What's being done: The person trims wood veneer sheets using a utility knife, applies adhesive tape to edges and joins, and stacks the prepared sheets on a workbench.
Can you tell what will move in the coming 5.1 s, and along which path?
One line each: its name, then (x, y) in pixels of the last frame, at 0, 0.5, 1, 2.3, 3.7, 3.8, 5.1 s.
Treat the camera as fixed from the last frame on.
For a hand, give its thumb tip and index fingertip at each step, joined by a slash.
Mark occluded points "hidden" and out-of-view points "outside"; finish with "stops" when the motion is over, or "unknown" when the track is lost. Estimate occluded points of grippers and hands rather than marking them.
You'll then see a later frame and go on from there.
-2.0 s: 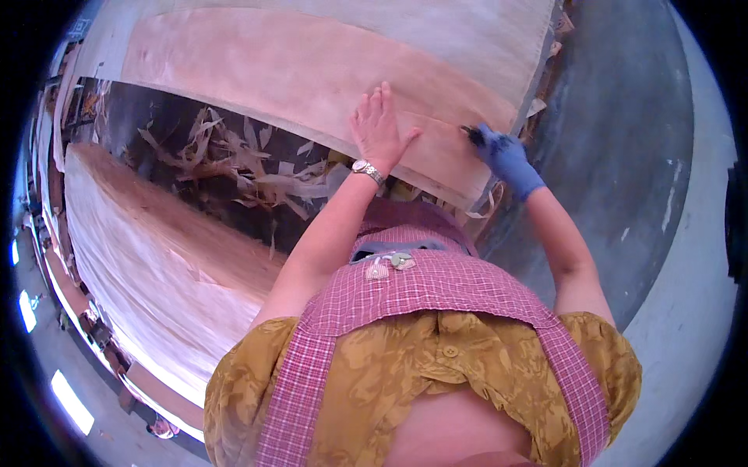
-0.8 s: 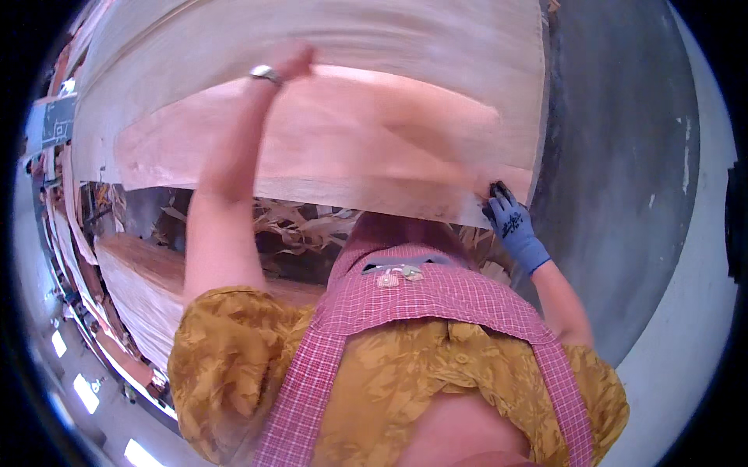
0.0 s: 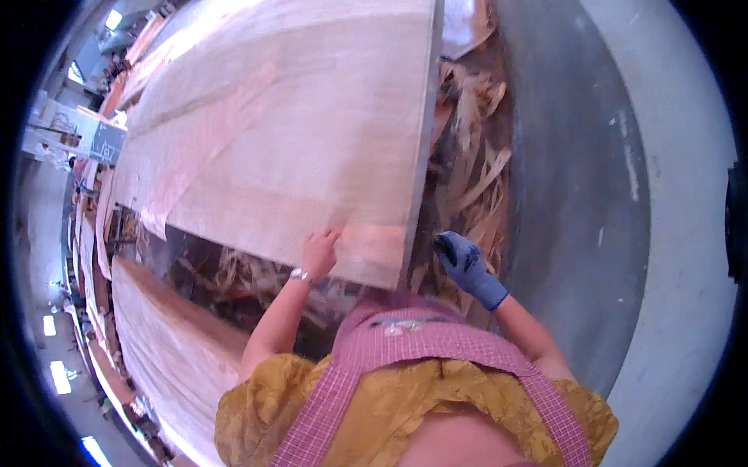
utility knife: (442, 245) (590, 142) hidden (660, 51) hidden hidden hidden
small pink veneer patch: (368, 242) (571, 52) hidden hidden hidden hidden hidden
white perforated tape strip: hidden hidden hidden (664, 39) (584, 9) (582, 2) hidden
left hand: (330, 245)/(340, 232) (588, 79)/outside unknown
right hand: (441, 248)/(443, 235) (582, 138)/(576, 136) (640, 61)/(643, 59) (656, 44)/(655, 37) unknown

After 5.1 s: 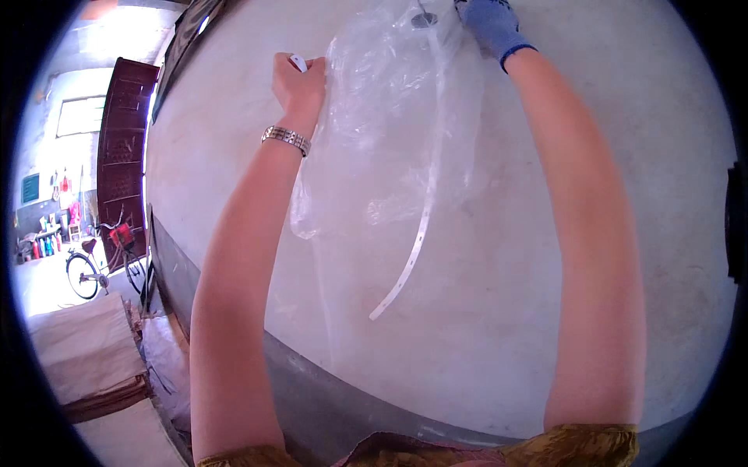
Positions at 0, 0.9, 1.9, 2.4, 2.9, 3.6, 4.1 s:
utility knife: hidden (542, 44) hidden hidden hidden (516, 239) hidden
white perforated tape strip: (300, 175) (348, 260) (357, 212) (394, 247) (389, 223) (392, 233) (371, 232)
long white perforated tape length: (432, 187) (419, 241) (466, 253) (497, 256) (527, 244) (545, 188) (521, 232)
clear plastic bag: (386, 117) (397, 126) (456, 105) (440, 90) (452, 99) (461, 67) (437, 63)
left hand: (320, 62)/(300, 64) (371, 60)/(378, 67) (385, 58)/(368, 60) (392, 62)/(373, 58) (390, 50)/(380, 52) (371, 29)/(357, 29) (391, 50)/(377, 45)
right hand: outside (518, 46)/(522, 35) (435, 72)/(422, 71) (446, 54)/(449, 18) (473, 42)/(462, 24) (488, 20)/(488, 20) (458, 43)/(451, 28)

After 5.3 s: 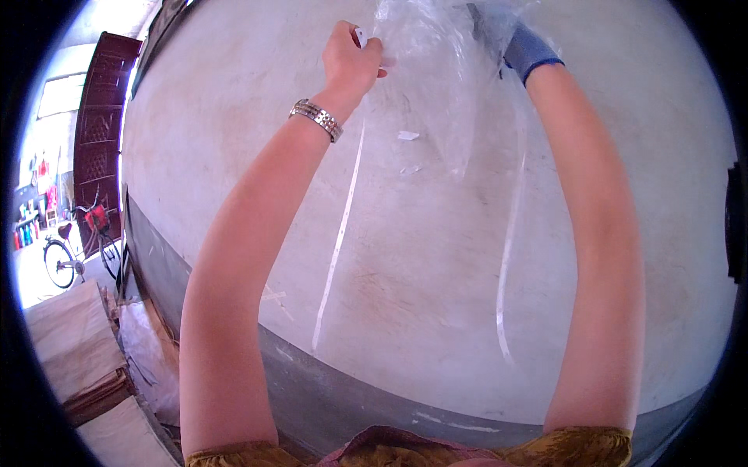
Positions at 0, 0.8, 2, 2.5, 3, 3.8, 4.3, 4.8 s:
utility knife: hidden hidden hidden (461, 328) (379, 458) outside outside outside
white perforated tape strip: (347, 210) (365, 205) (362, 241) (347, 267) (287, 381) outside outside outside
long white perforated tape length: (512, 228) (497, 194) (529, 271) (529, 271) (529, 271) (529, 271) (529, 271) hidden
clear plastic bag: (444, 64) (465, 60) (468, 118) (456, 150) (456, 150) hidden hidden hidden
left hand: (381, 39)/(362, 39) (399, 60)/(389, 59) (378, 95)/(368, 101) (349, 116)/(347, 129) (269, 316)/(269, 326) outside outside outside
right hand: (458, 8)/(464, 7) (471, 11)/(476, 9) (494, 196)/(489, 151) (459, 324)/(451, 295) (385, 459)/(377, 453) outside outside outside

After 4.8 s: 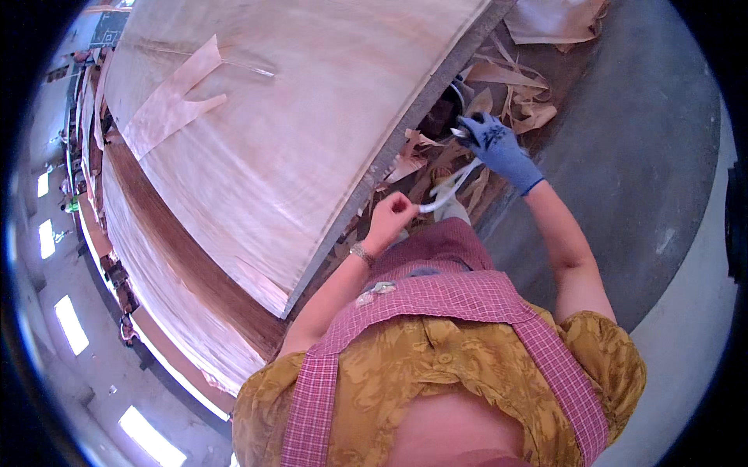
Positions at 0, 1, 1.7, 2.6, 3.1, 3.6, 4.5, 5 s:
utility knife: (465, 134) (500, 100) (482, 120) (479, 110) (482, 112) (331, 268) (293, 253) (275, 241)
white perforated tape strip: (451, 190) (468, 127) hidden hidden (328, 298) (322, 282) (289, 282) (312, 250)
left hand: (417, 208)/(410, 212) (447, 139)/(439, 145) (435, 114)/(422, 110) (415, 148)/(404, 141) (317, 340)/(319, 348) (314, 287)/(314, 292) (275, 300)/(273, 303) (308, 278)/(288, 278)
right hand: (463, 146)/(462, 126) (493, 112)/(490, 97) (465, 119)/(465, 112) (461, 111)/(462, 104) (462, 114)/(464, 109) (332, 274)/(328, 272) (297, 266)/(306, 258) (278, 242)/(277, 235)

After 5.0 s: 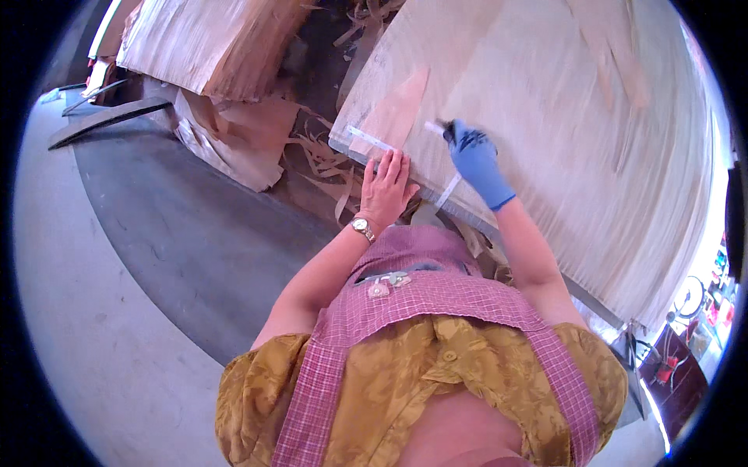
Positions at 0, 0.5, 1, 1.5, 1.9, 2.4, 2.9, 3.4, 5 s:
utility knife: (449, 130) (444, 83) (445, 198) (374, 192) (366, 164) (455, 142) (449, 173) (442, 178) hidden
small pink veneer patch: (395, 112) (398, 117) (404, 119) (404, 119) (440, 112) (459, 115) (437, 147) hidden hidden
large pale veneer sheet: (555, 117) (555, 117) (555, 117) (546, 128) (557, 144) (565, 137) (553, 121) (547, 137) (606, 28)
white perforated tape strip: (450, 187) (437, 156) (450, 233) (399, 190) (360, 159) (400, 168) (412, 176) (399, 188) hidden
left hand: (413, 183)/(406, 154) (430, 106)/(431, 80) (421, 91)/(430, 72) (360, 120)/(353, 120) (430, 47)/(424, 57) (473, 65)/(463, 78) (416, 138)/(442, 113) (387, 146)/(418, 118) unknown
right hand: (450, 136)/(456, 131) (439, 82)/(447, 81) (440, 195)/(442, 195) (367, 189)/(372, 189) (361, 165)/(380, 151) (449, 128)/(481, 135) (469, 148)/(459, 155) (445, 156)/(437, 160) unknown

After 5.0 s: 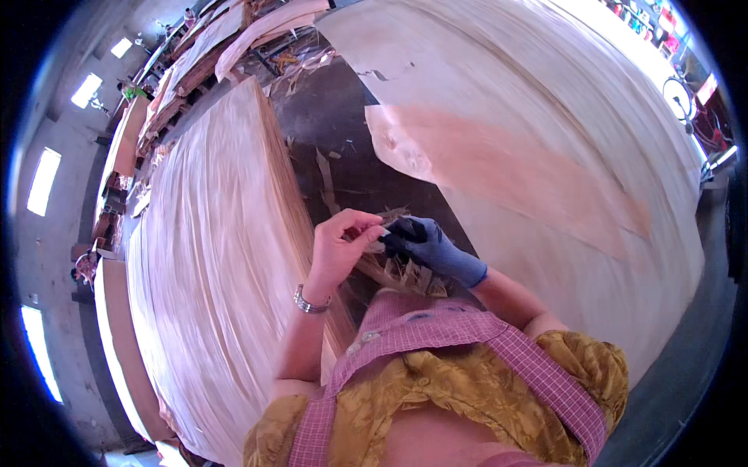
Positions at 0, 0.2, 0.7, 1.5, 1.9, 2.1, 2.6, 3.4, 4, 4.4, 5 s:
utility knife: (400, 233) (347, 181) (428, 124) (528, 59) (467, 89) (479, 98) (489, 92) (493, 78) (437, 91) (435, 94) (466, 88)
long pink veneer strip: (503, 169) (503, 169) (484, 160) (482, 51) (462, 16) (462, 16) (462, 16) (474, 22) (411, 24) (385, 25) (392, 19)
large pale veneer sheet: (555, 140) (555, 140) (555, 140) (429, 42) outside outside outside outside stops
white perforated tape strip: (382, 233) (330, 179) (325, 169) (322, 115) (337, 74) (338, 62) (347, 57) (319, 87) (367, 99) (330, 77) (339, 77)
left hand: (384, 230)/(382, 218) (314, 117)/(306, 109) (380, 102)/(374, 98) (362, 64)/(353, 62) (392, 45)/(390, 33) (395, 41)/(396, 30) (405, 35)/(405, 24) (403, 70)/(406, 65) (415, 46)/(417, 51) (364, 25)/(364, 32) (390, 30)/(391, 35)
right hand: (392, 243)/(385, 232) (338, 190)/(336, 181) (418, 130)/(422, 116) (521, 59)/(527, 56) (463, 89)/(473, 84) (476, 96)/(488, 93) (485, 91)/(497, 90) (489, 77)/(493, 76) (428, 91)/(438, 78) (435, 96)/(437, 91) (462, 86)/(466, 85)

